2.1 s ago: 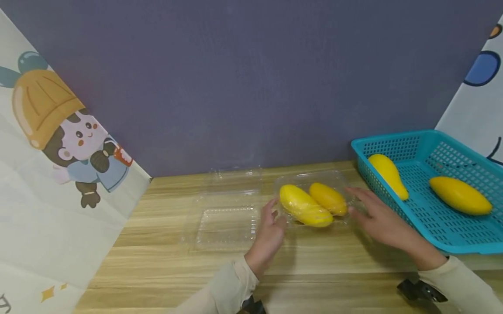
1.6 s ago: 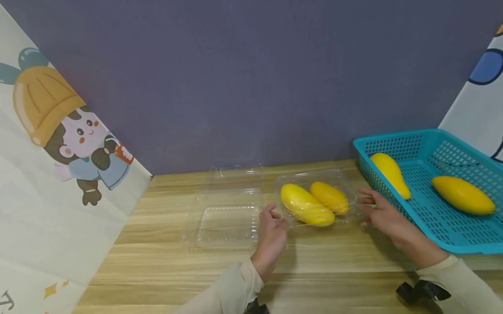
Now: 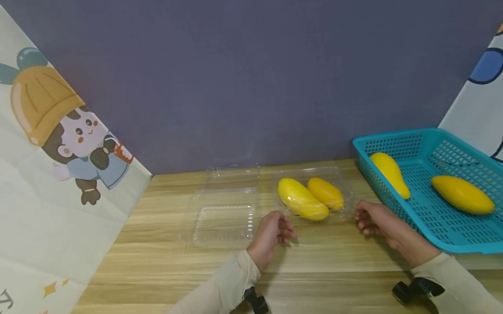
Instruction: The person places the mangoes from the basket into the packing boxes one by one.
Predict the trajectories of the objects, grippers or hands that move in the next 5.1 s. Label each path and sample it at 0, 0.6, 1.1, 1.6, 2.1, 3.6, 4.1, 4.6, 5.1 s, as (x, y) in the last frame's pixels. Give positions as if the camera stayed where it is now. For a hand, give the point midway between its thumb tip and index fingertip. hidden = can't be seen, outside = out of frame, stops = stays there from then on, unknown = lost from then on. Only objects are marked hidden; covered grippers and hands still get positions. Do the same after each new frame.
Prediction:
right hand: (358, 214) (358, 214) (358, 214) (358, 214) (358, 214) (357, 213) (356, 213) (357, 212) (363, 199)

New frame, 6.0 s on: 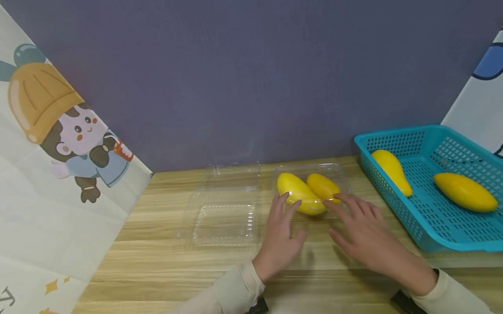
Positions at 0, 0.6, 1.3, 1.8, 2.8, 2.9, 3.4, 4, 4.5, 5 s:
clear plastic box with two mangoes: (312, 189) (312, 189) (313, 180) (314, 172) (311, 167) stops
left hand: (305, 217) (305, 219) (304, 202) (305, 193) (306, 190) (306, 189) (313, 191) (282, 183) (230, 190) (191, 190)
right hand: (330, 218) (333, 216) (335, 202) (335, 192) (334, 187) (334, 186) (334, 186) (338, 192) (343, 194) (350, 191)

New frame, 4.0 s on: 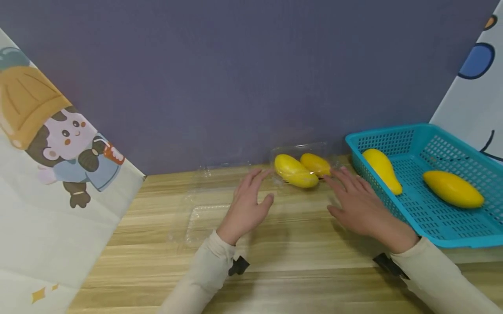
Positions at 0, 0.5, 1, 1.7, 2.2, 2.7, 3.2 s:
clear plastic clamshell box: (218, 206) (218, 206) (218, 206) (229, 204) (237, 206) (240, 207) (242, 207)
left hand: (273, 184) (222, 192) (183, 193) (193, 204) (201, 207) (205, 207) (206, 206)
right hand: (330, 192) (334, 194) (341, 191) (376, 163) (380, 162) (396, 151) (392, 145)

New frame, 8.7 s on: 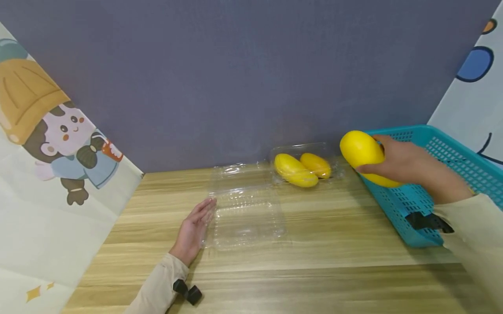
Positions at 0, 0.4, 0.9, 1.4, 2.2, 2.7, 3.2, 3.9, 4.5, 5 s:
curved yellow mango: (368, 160) (335, 172) (300, 183) (275, 192) (252, 208) (251, 213) (244, 218) (231, 217) stops
right hand: (369, 153) (334, 167) (301, 178) (274, 189) (250, 203) (249, 209) (242, 215) (233, 218) (230, 218) (236, 220)

